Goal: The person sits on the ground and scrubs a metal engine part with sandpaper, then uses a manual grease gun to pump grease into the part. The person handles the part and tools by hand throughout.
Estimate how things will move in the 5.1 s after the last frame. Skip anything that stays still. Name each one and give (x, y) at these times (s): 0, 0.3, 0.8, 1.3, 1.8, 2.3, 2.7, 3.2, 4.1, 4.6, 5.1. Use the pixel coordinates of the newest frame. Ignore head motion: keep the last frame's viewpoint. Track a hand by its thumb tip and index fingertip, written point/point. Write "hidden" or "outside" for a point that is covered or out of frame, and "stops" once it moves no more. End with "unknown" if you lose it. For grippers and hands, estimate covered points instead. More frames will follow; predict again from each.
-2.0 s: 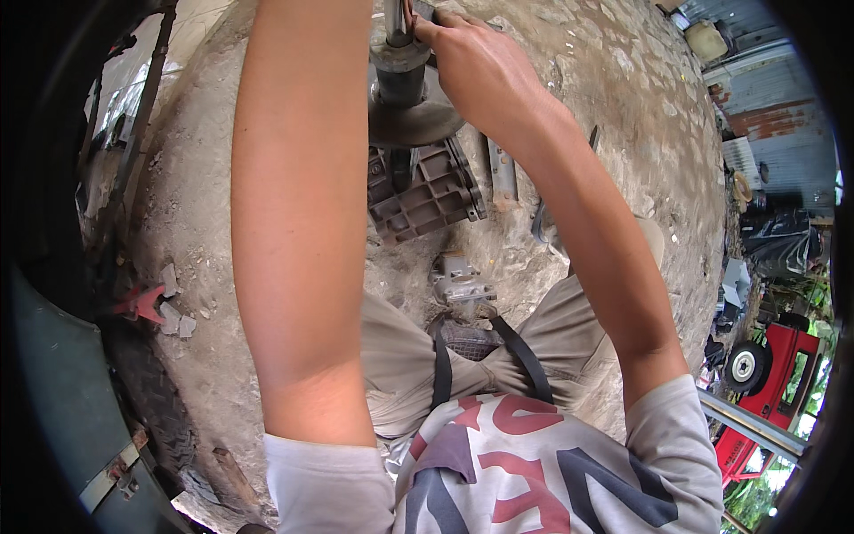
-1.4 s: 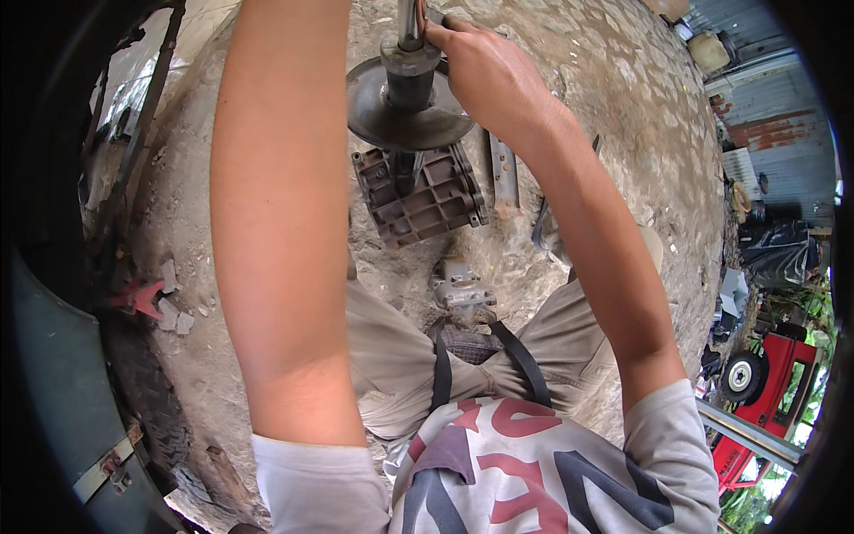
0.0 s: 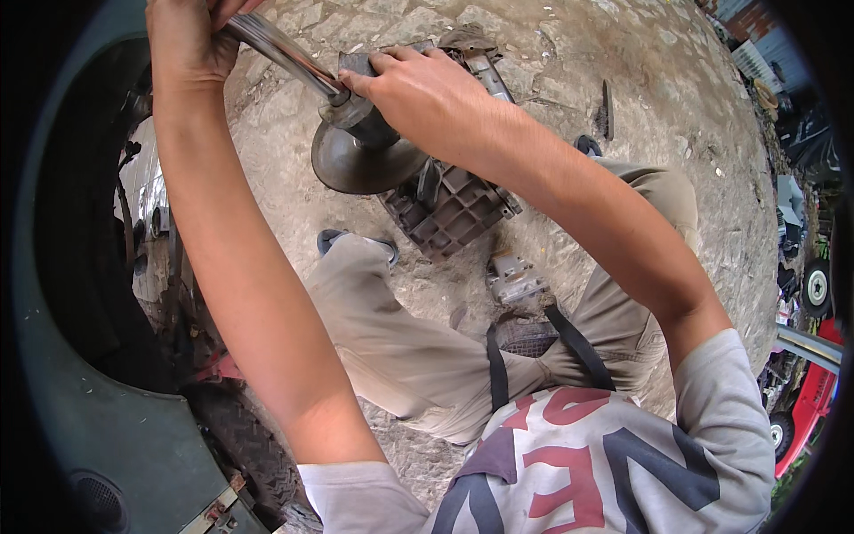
metal shock absorber strut: (358, 117) (364, 114) (364, 119) (360, 113) (367, 106) (362, 111) (364, 112) (354, 115) (359, 107) (378, 108) (366, 129)
reddish-brown sandpaper piece: (360, 64) (349, 60) (355, 65) (353, 58) (384, 55) (370, 64) (381, 73) (381, 69) (449, 100) (490, 125) (484, 136)
left hand: outside outside outside outside outside outside outside outside outside outside/(289, 28) (274, 48)/(295, 100)
right hand: (401, 95)/(354, 77) (381, 91)/(341, 83) (386, 100)/(342, 79) (392, 89)/(341, 72) (424, 91)/(367, 59) (409, 93)/(357, 64) (422, 107)/(368, 71) (410, 103)/(370, 65) (496, 130)/(448, 106) (520, 148)/(475, 119) (509, 157)/(467, 131)

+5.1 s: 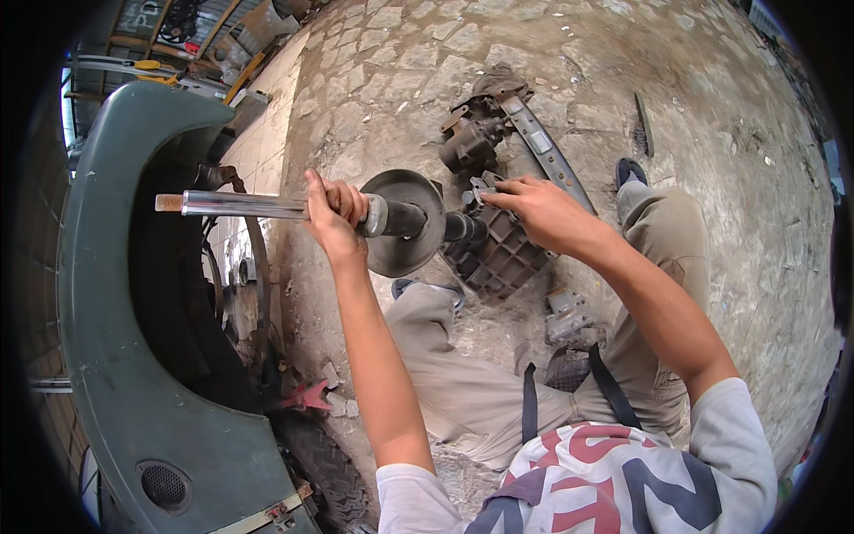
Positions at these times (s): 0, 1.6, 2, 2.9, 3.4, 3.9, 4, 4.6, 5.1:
metal shock absorber strut: (387, 218) hidden hidden hidden (396, 212) (388, 218) (395, 213) (405, 234) (392, 236)
reddish-brown sandpaper piece: (500, 195) (384, 177) (389, 172) (376, 185) (518, 150) (485, 199) (498, 200) (463, 206) (426, 204)
right hand: (526, 210)/(485, 193) (423, 195)/(378, 180) (426, 206)/(382, 177) (417, 207)/(381, 175) (531, 155)/(516, 129) (493, 182)/(496, 159) (498, 185)/(503, 165) (456, 200)/(460, 192) (421, 203)/(421, 186)

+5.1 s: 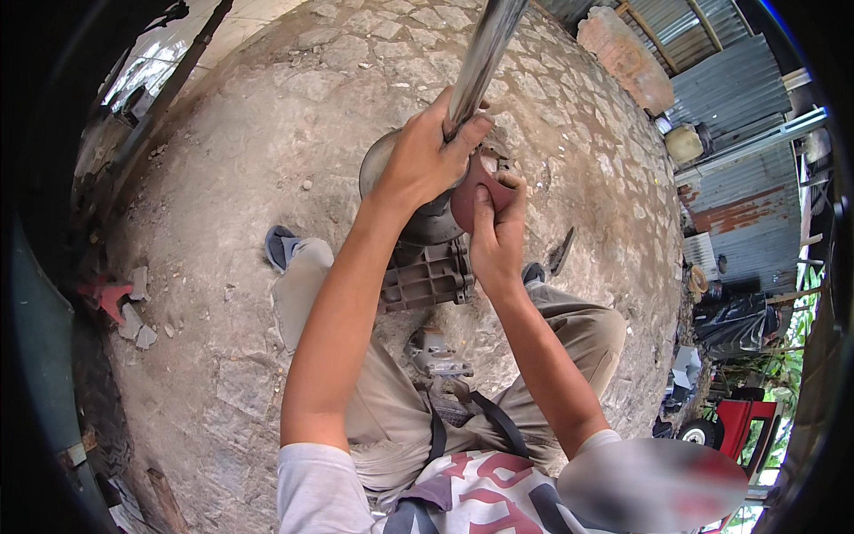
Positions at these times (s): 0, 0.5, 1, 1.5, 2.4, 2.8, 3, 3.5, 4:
metal shock absorber strut: (430, 194) (432, 200) (436, 207) (446, 207) (435, 206) (431, 208) (440, 210) (463, 173) (508, 189)
reddish-brown sandpaper piece: (478, 194) (491, 190) (509, 190) (522, 189) (511, 182) (504, 186) (510, 193) (519, 236) (508, 239)
left hand: (485, 115)/(474, 111) (485, 120)/(487, 113) (507, 132)/(497, 131) (525, 140)/(507, 139) (504, 126)/(486, 140) (504, 132)/(485, 140) (514, 139)/(495, 141) (511, 73)/(492, 65) outside
right hand: (478, 190)/(487, 177) (480, 184)/(503, 152) (492, 191)/(491, 167) (505, 194)/(500, 176) (495, 184)/(491, 170) (488, 186)/(484, 170) (496, 187)/(490, 172) (510, 238)/(510, 222) (501, 244)/(516, 211)

